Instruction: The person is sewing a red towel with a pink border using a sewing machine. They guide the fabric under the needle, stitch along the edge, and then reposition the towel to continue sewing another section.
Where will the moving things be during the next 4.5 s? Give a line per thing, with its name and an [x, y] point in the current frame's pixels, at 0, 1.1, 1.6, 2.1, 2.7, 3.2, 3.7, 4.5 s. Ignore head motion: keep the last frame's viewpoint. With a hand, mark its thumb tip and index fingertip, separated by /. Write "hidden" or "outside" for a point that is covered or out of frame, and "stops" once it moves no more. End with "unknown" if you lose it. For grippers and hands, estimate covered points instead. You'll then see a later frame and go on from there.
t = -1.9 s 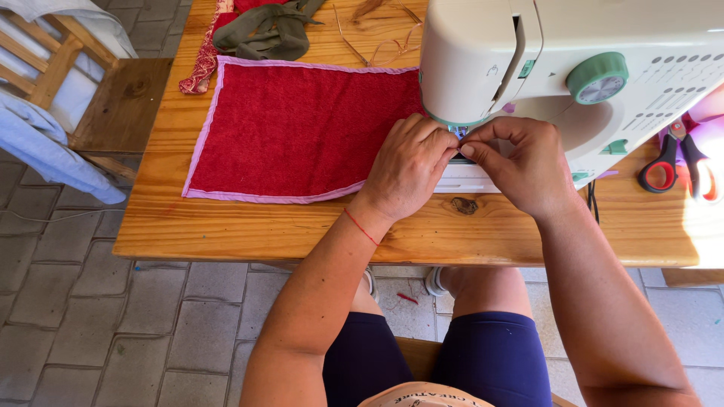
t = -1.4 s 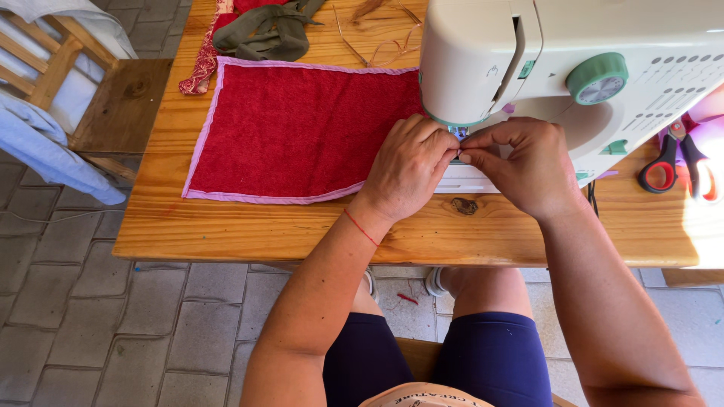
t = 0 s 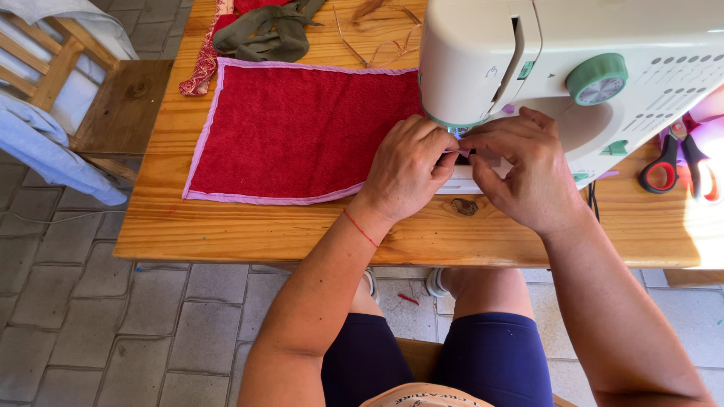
left hand: [453, 150]/[450, 149] [453, 155]/[443, 166] [456, 155]/[443, 163] [456, 158]/[448, 164] [447, 174]/[451, 161] [454, 184]/[457, 156] [452, 185]/[454, 153] [455, 193]/[454, 148]
right hand: [471, 156]/[462, 151] [459, 154]/[471, 163] [462, 149]/[473, 159] [466, 151]/[478, 161] [477, 184]/[465, 168] [481, 185]/[466, 157] [482, 180]/[468, 154] [487, 178]/[468, 150]

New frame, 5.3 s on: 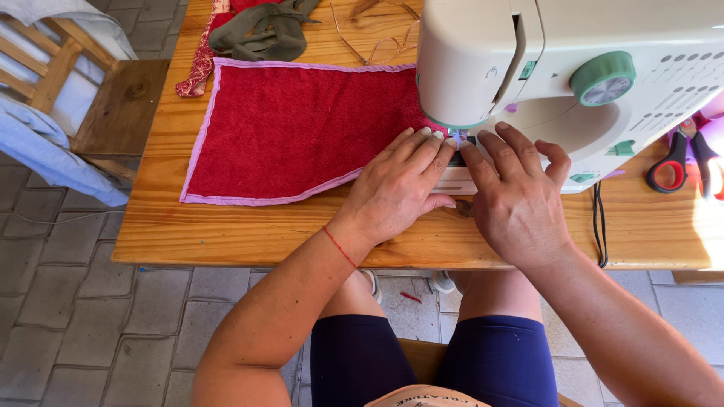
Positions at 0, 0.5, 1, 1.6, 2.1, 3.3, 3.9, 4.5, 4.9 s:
left hand: [451, 203]/[450, 145] [451, 214]/[452, 144] [452, 212]/[455, 146] [451, 179]/[450, 143] [445, 146]/[442, 142] [451, 190]/[449, 148] stops
right hand: [492, 180]/[467, 145] [495, 179]/[467, 143] [495, 182]/[469, 143] [491, 178]/[460, 151] [493, 172]/[462, 150] [495, 180]/[463, 150] [496, 180]/[464, 146] [497, 183]/[463, 147] [580, 186]/[600, 136]

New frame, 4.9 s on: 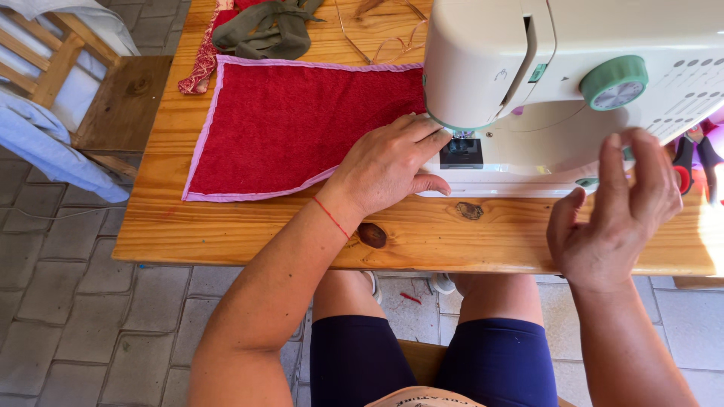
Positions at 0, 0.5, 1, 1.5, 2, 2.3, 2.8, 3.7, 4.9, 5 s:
left hand: [452, 192]/[446, 141] [451, 191]/[445, 136] [450, 187]/[449, 134] [445, 181]/[447, 135] [440, 171]/[448, 137] [438, 174]/[447, 140] [437, 175]/[448, 142] [448, 194]/[451, 134] [449, 92]/[452, 92] [452, 95]/[450, 105]
right hand: [587, 191]/[609, 141] [602, 194]/[631, 148] [606, 198]/[620, 156] [607, 201]/[618, 159] [607, 202]/[618, 160] [609, 201]/[618, 160] [607, 201]/[619, 161] [598, 199]/[641, 158] [524, 109]/[508, 90] [519, 88]/[502, 70]

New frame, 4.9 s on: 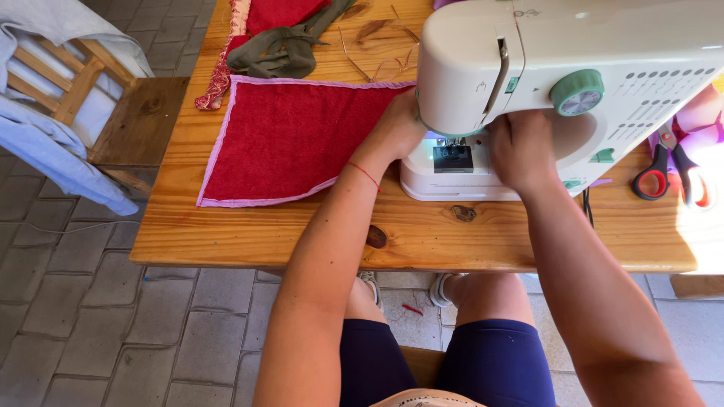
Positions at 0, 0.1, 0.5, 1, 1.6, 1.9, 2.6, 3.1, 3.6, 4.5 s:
red towel with pink border: [317, 138] [317, 140] [315, 138] [314, 138] [313, 138] [306, 140] [263, 157] [245, 162] [270, 152] [264, 180]
left hand: [442, 104]/[446, 105] [445, 107]/[443, 117] [441, 113]/[437, 119] [436, 118]/[433, 118] [438, 115]/[436, 116] [420, 109]/[410, 116] [340, 118]/[341, 120] [328, 134]/[334, 135] [413, 63]/[404, 61] [374, 150]/[399, 138]
right hand: [508, 117]/[493, 101] [504, 99]/[488, 84] [514, 109]/[499, 98] [707, 71]/[688, 72] [709, 72]/[692, 60] [696, 77]/[684, 68] [558, 168]/[532, 160] [399, 145]/[407, 153] [439, 124]/[445, 134] [369, 191]/[368, 187]

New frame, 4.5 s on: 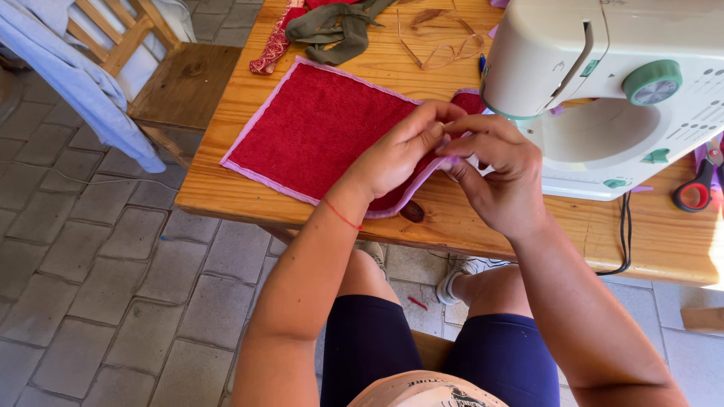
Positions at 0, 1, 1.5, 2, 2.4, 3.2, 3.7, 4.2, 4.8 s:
red towel with pink border: [334, 133] [346, 136] [348, 137] [348, 136] [348, 135] [354, 130] [357, 53] [397, 96] [405, 94]
left hand: [442, 119]/[466, 111] [452, 175]/[459, 169] [454, 180]/[460, 176] [455, 177]/[459, 171] [453, 177]/[460, 173] [382, 174]/[388, 171] [444, 47]/[439, 44] [476, 122]/[479, 120] [490, 149]/[494, 126]
right hand: [434, 156]/[435, 151] [448, 173]/[459, 163] [462, 170]/[461, 175] [469, 180]/[456, 174] [469, 169]/[467, 167] [472, 170]/[474, 164] [463, 155]/[465, 162] [496, 165]/[498, 173] [498, 163]/[501, 169]

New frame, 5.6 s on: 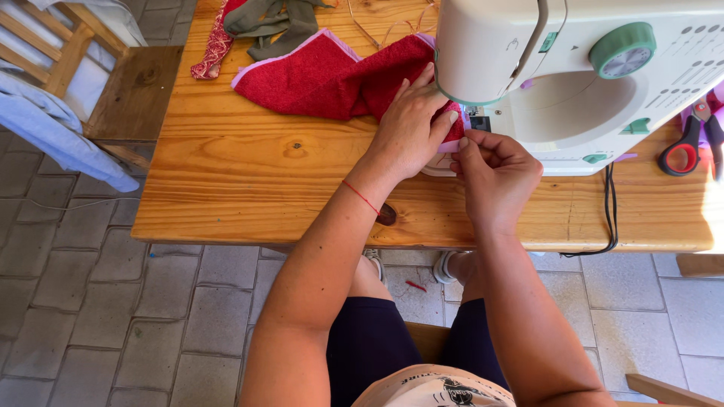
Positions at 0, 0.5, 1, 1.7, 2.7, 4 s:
left hand: [451, 111]/[456, 105] [455, 160]/[465, 143] [451, 166]/[462, 133] [460, 153]/[456, 118] [453, 184]/[468, 123] [456, 183]/[470, 122]
right hand: [464, 137]/[463, 135] [491, 156]/[467, 137] [488, 162]/[468, 137] [490, 159]/[473, 127] [504, 159]/[471, 122] [510, 159]/[471, 119]

